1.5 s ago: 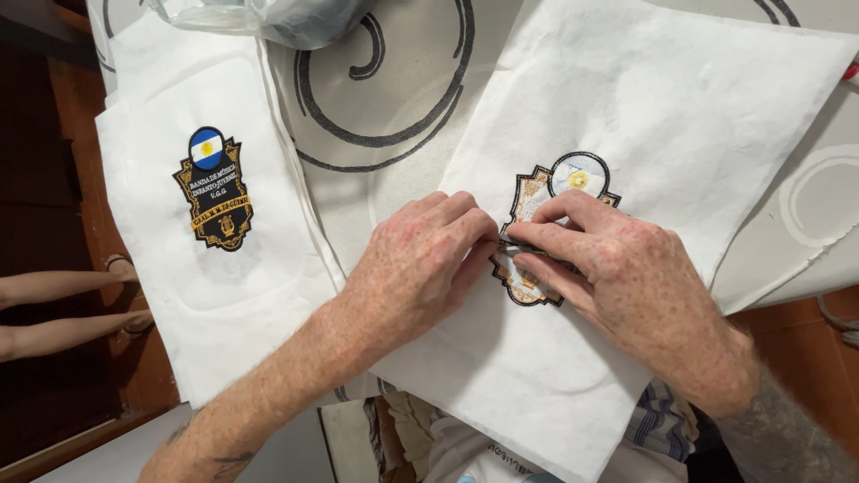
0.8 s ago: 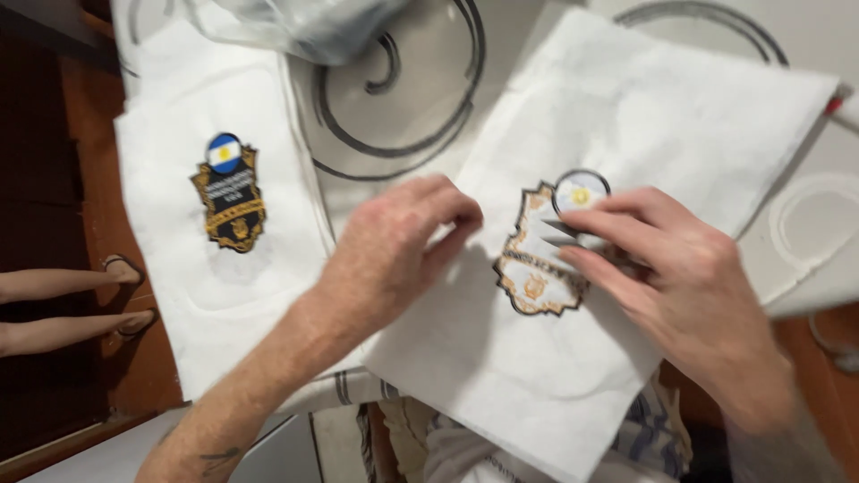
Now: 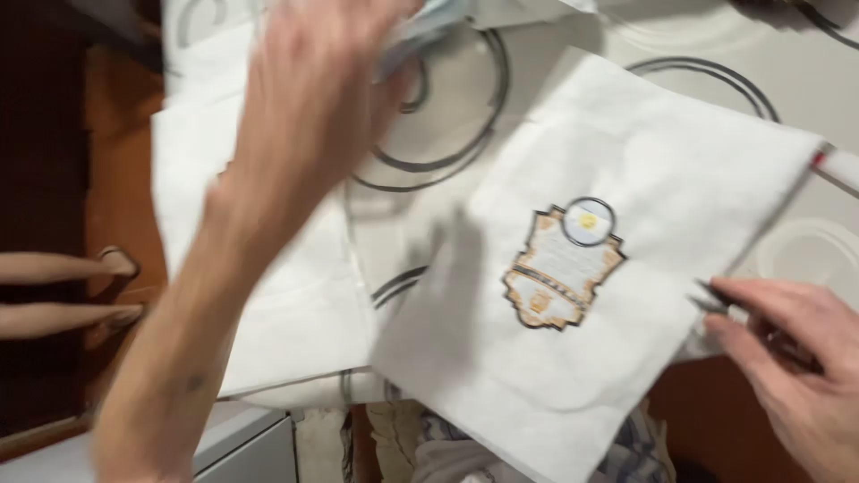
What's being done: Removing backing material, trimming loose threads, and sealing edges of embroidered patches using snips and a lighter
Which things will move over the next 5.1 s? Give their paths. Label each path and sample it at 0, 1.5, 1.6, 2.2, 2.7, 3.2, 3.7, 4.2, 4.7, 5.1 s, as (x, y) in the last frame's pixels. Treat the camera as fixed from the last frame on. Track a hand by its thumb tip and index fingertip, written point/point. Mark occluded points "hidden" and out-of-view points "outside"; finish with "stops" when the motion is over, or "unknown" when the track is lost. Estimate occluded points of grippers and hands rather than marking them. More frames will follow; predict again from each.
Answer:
embroidered patch on white backing sheet: (564, 266) (555, 251) (560, 252) (592, 293) (529, 285) (512, 273) (515, 277) (512, 284) (511, 275) (531, 285)
metal thread snips: (752, 322) (822, 269) (815, 269) (820, 269) stops
right hand: (716, 323)/(722, 281) (796, 252)/(819, 224) (786, 255)/(812, 225) (763, 329)/(769, 255) (614, 182)/(626, 181) (585, 183)/(589, 177) (579, 182)/(587, 177) (586, 180)/(581, 166) (585, 169)/(591, 161) (590, 207)/(588, 186)

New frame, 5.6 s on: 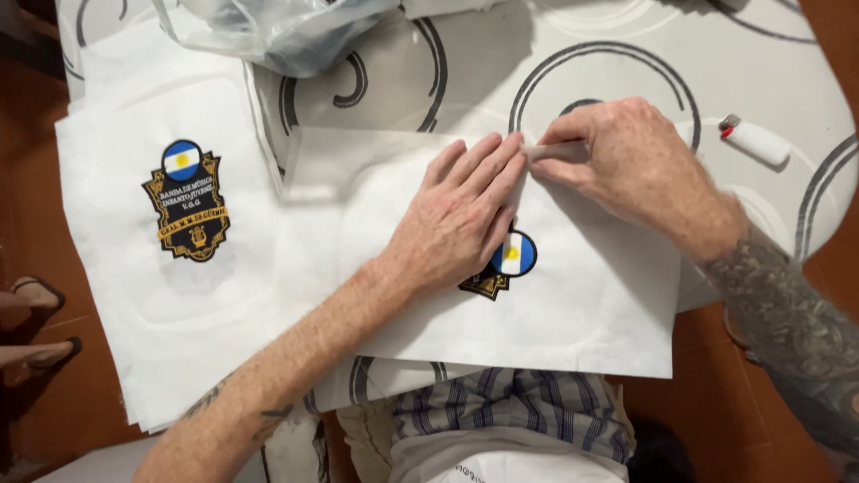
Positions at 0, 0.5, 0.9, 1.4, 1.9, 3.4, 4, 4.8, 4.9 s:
embroidered patch on white backing sheet: (472, 252) (469, 267) (460, 237) (458, 231) (462, 239) (464, 250) (458, 246) (464, 250) (465, 251)
left hand: (515, 214)/(525, 157) (516, 222)/(514, 152) (523, 281)/(518, 205) (517, 286)/(515, 226) (515, 331)/(524, 312) (514, 327)/(529, 264) (521, 309)/(521, 235) (528, 299)/(519, 224) (527, 302)/(521, 225)
right hand: (537, 173)/(540, 152) (554, 219)/(554, 179) (548, 223)/(541, 192) (553, 245)/(545, 207) (550, 247)/(554, 235) (574, 302)/(575, 212) (739, 184)/(680, 129) (572, 252)/(582, 252) (550, 259)/(565, 241)

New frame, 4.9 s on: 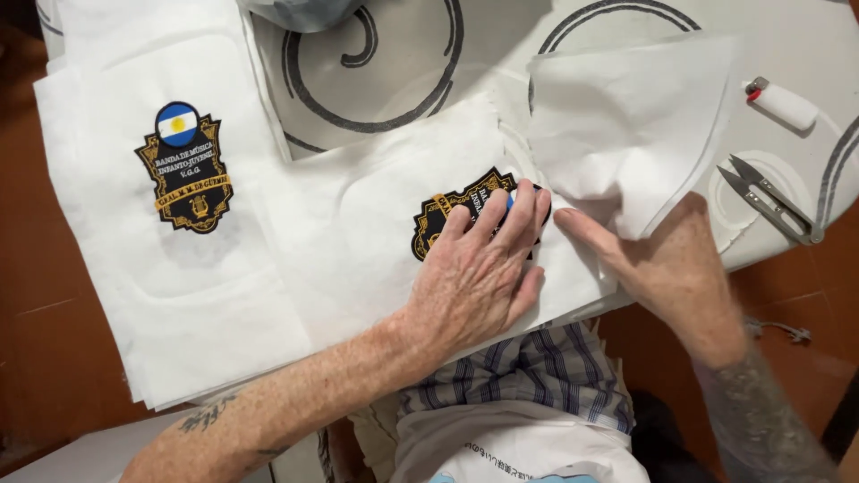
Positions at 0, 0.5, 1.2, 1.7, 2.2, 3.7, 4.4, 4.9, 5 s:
embroidered patch on white backing sheet: (479, 217) (477, 220) (501, 209) (498, 213) (512, 230) (515, 210) (510, 206) (508, 212) (512, 200)
left hand: (544, 269)/(540, 189) (533, 258)/(535, 189) (542, 276)/(553, 209) (536, 279)/(543, 204) (538, 264)/(537, 232) (536, 270)/(546, 247) (524, 275)/(554, 240) stops
right hand: (567, 226)/(581, 207) (577, 240)/(611, 195) (563, 210)/(590, 211) (575, 217)/(603, 196) (570, 240)/(590, 184) (569, 229)/(611, 189) (565, 235)/(610, 187) (562, 249)/(624, 155) (566, 240)/(621, 171)

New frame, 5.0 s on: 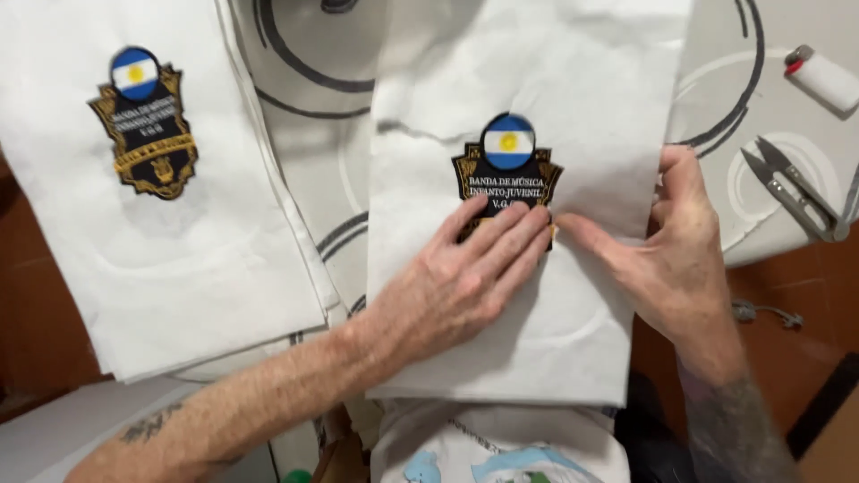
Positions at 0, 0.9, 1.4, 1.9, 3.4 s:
embroidered patch on white backing sheet: (506, 190) (493, 199) (497, 208) (487, 218) (473, 220)
left hand: (511, 277)/(549, 237) (517, 271)/(545, 230) (513, 269)/(554, 232) (509, 273)/(538, 231) (534, 294)/(548, 227)
right hand: (562, 237)/(628, 163) (574, 266)/(625, 188) (600, 259)/(627, 183) (591, 273)/(604, 231) (645, 265)/(689, 271)

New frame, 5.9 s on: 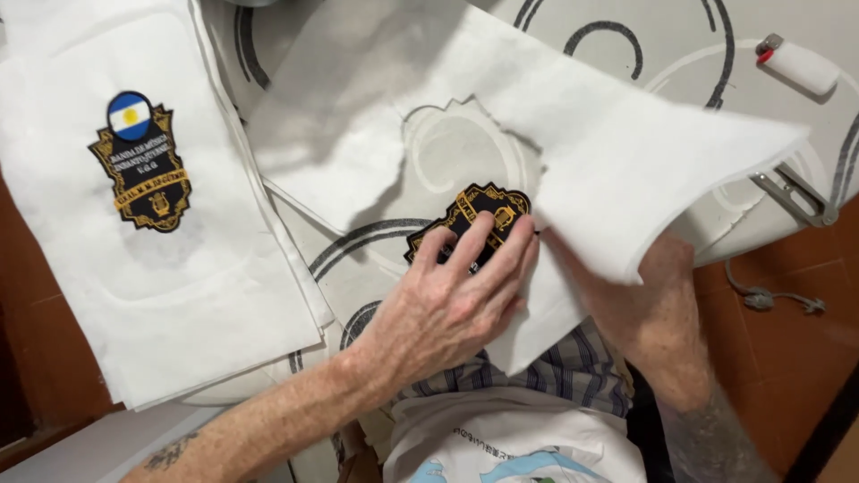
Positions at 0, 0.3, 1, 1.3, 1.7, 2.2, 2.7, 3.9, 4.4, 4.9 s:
embroidered patch on white backing sheet: (470, 235) (470, 240) (466, 237) (466, 239) (469, 241) (484, 249) (499, 248) stops
left hand: (524, 308)/(531, 240) (502, 293)/(529, 241) (492, 273)/(525, 240) (491, 270)/(524, 237) (499, 283)/(519, 239) (498, 347)/(508, 258) (498, 336)/(510, 318) (506, 330)/(525, 303) (509, 325)/(523, 308) (520, 317)/(531, 297)
right hand: (548, 249)/(578, 200) (559, 255)/(628, 173) (546, 247)/(565, 213) (542, 251)/(556, 211) (543, 259)/(579, 193) (555, 336)/(605, 342) (532, 332)/(543, 313) (535, 314)/(540, 299) (563, 309)/(568, 302) (550, 311)/(556, 295)

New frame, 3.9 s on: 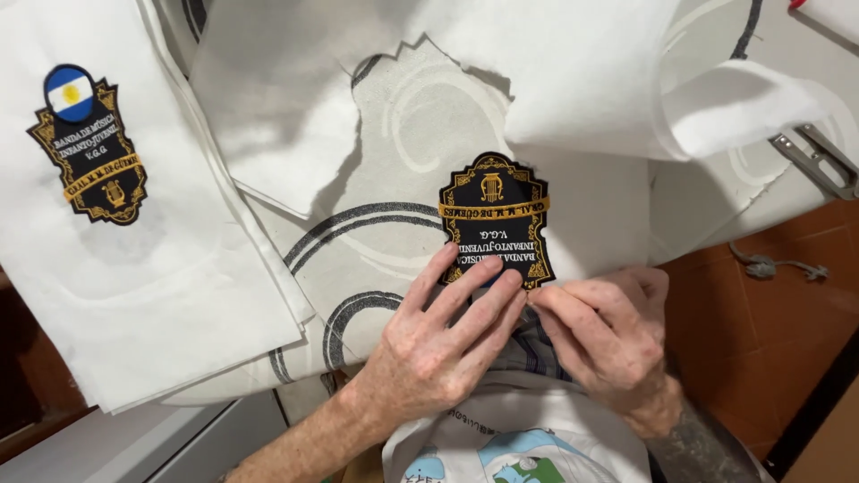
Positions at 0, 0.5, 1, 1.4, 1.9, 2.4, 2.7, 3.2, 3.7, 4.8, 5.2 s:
left hand: (502, 326)/(523, 294) (505, 320)/(520, 299) (517, 313)/(530, 289) (517, 313)/(525, 289) (515, 304)/(531, 278) (517, 304)/(529, 280) (515, 306)/(525, 287) (519, 298)/(528, 283) (525, 300)/(535, 287) (543, 306)/(531, 296) (548, 319)/(537, 280)
right hand: (534, 302)/(540, 287) (565, 296)/(570, 288) (551, 300)/(557, 283) (548, 290)/(548, 279) (556, 292)/(563, 270) (569, 284)/(570, 267) (547, 299)/(547, 276) (556, 287)/(568, 273) (559, 303)/(564, 278) (578, 259)/(564, 243) (569, 247)/(573, 222)

